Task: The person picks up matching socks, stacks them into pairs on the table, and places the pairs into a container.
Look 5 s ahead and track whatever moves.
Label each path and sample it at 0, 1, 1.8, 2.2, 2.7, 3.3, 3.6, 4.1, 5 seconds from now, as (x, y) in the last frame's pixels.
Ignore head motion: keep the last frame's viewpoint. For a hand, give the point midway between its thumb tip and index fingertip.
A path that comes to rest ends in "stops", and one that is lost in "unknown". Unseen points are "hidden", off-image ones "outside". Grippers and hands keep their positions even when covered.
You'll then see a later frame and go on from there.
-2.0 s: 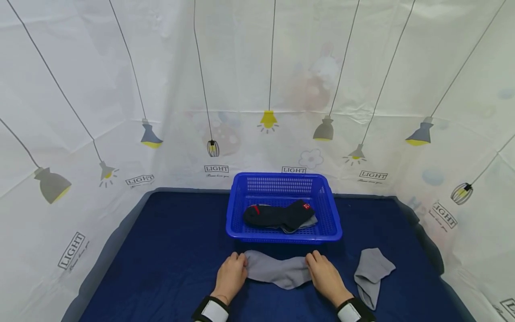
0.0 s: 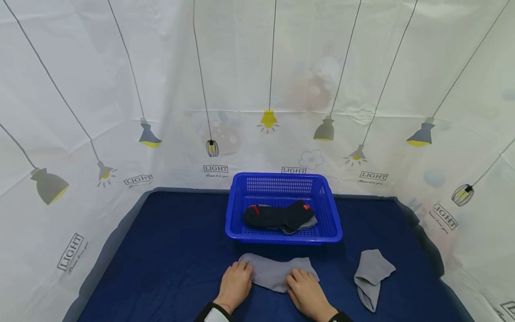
left hand: (250, 271) (248, 272) (246, 277) (246, 276) (248, 275) (257, 277) stops
right hand: (288, 283) (292, 282) (306, 273) (308, 274) (311, 270) (337, 261) (352, 259) (357, 262) (353, 265)

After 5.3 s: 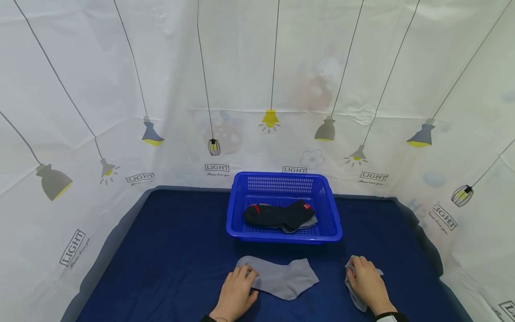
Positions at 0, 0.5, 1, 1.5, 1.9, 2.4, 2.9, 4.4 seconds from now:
light grey sock: (359, 278) (336, 276) (311, 275) (298, 274) (296, 272) (298, 276) (300, 274) (299, 271)
left hand: (259, 278) (258, 278) (257, 278) (259, 279) (261, 280) (276, 282) (295, 297) (306, 297)
right hand: (345, 263) (326, 261) (301, 261) (287, 261) (286, 265) (304, 257) (312, 257) (305, 256)

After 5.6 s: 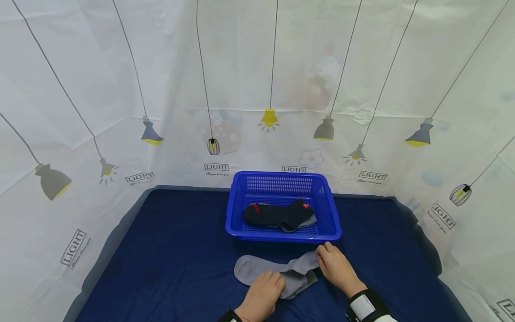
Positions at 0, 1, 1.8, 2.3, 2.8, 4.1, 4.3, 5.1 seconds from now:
light grey sock: (294, 271) (285, 277) (284, 278) (284, 278) (283, 277) (278, 275) stops
left hand: (278, 283) (257, 277) (259, 275) (261, 278) (259, 272) (251, 270) (251, 276) (247, 270)
right hand: (316, 253) (313, 259) (305, 270) (307, 275) (310, 265) (302, 262) (303, 265) (305, 266)

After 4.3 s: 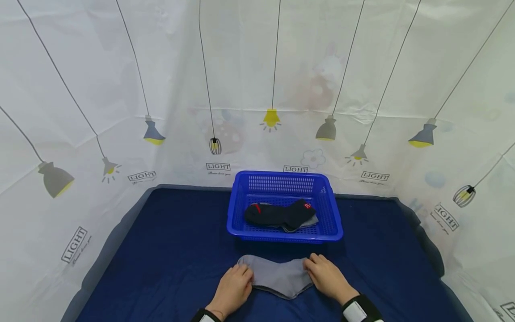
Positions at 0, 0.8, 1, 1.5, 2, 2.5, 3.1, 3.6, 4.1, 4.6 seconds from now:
light grey sock: (278, 292) hidden hidden hidden hidden hidden hidden hidden hidden (277, 279)
left hand: (251, 275) (247, 270) (244, 264) (243, 265) (241, 262) (241, 260) (241, 261) (244, 263) stops

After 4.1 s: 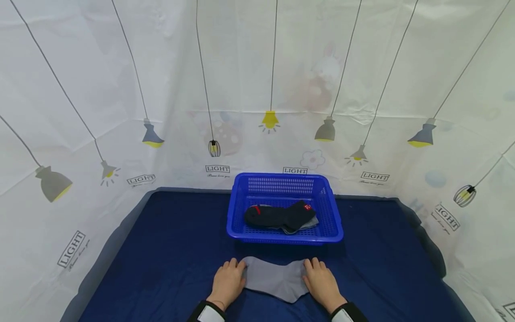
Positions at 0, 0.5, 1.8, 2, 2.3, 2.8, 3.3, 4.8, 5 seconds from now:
light grey sock: hidden (277, 281) (278, 273) (278, 272) (279, 266) (281, 246) (281, 230) (280, 208) (281, 208)
light grey sock: (277, 278) (277, 278) (278, 271) (279, 270) (279, 264) (281, 244) (281, 228) (280, 206) (281, 207)
left hand: (245, 268) (245, 267) (245, 264) (244, 262) (243, 256) (247, 238) (250, 221) (258, 195) (260, 194)
right hand: (303, 265) (303, 265) (309, 260) (310, 259) (312, 254) (312, 233) (310, 215) (299, 191) (298, 191)

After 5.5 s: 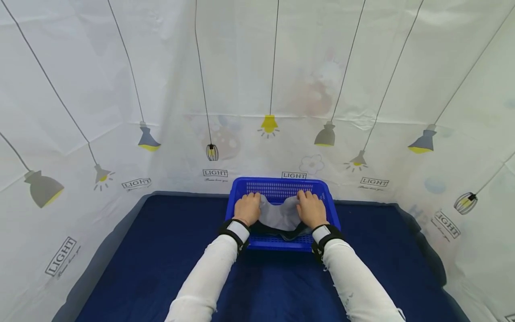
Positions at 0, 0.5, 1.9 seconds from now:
left hand: (259, 200) (258, 206) (257, 218)
right hand: (297, 199) (301, 203) (287, 223)

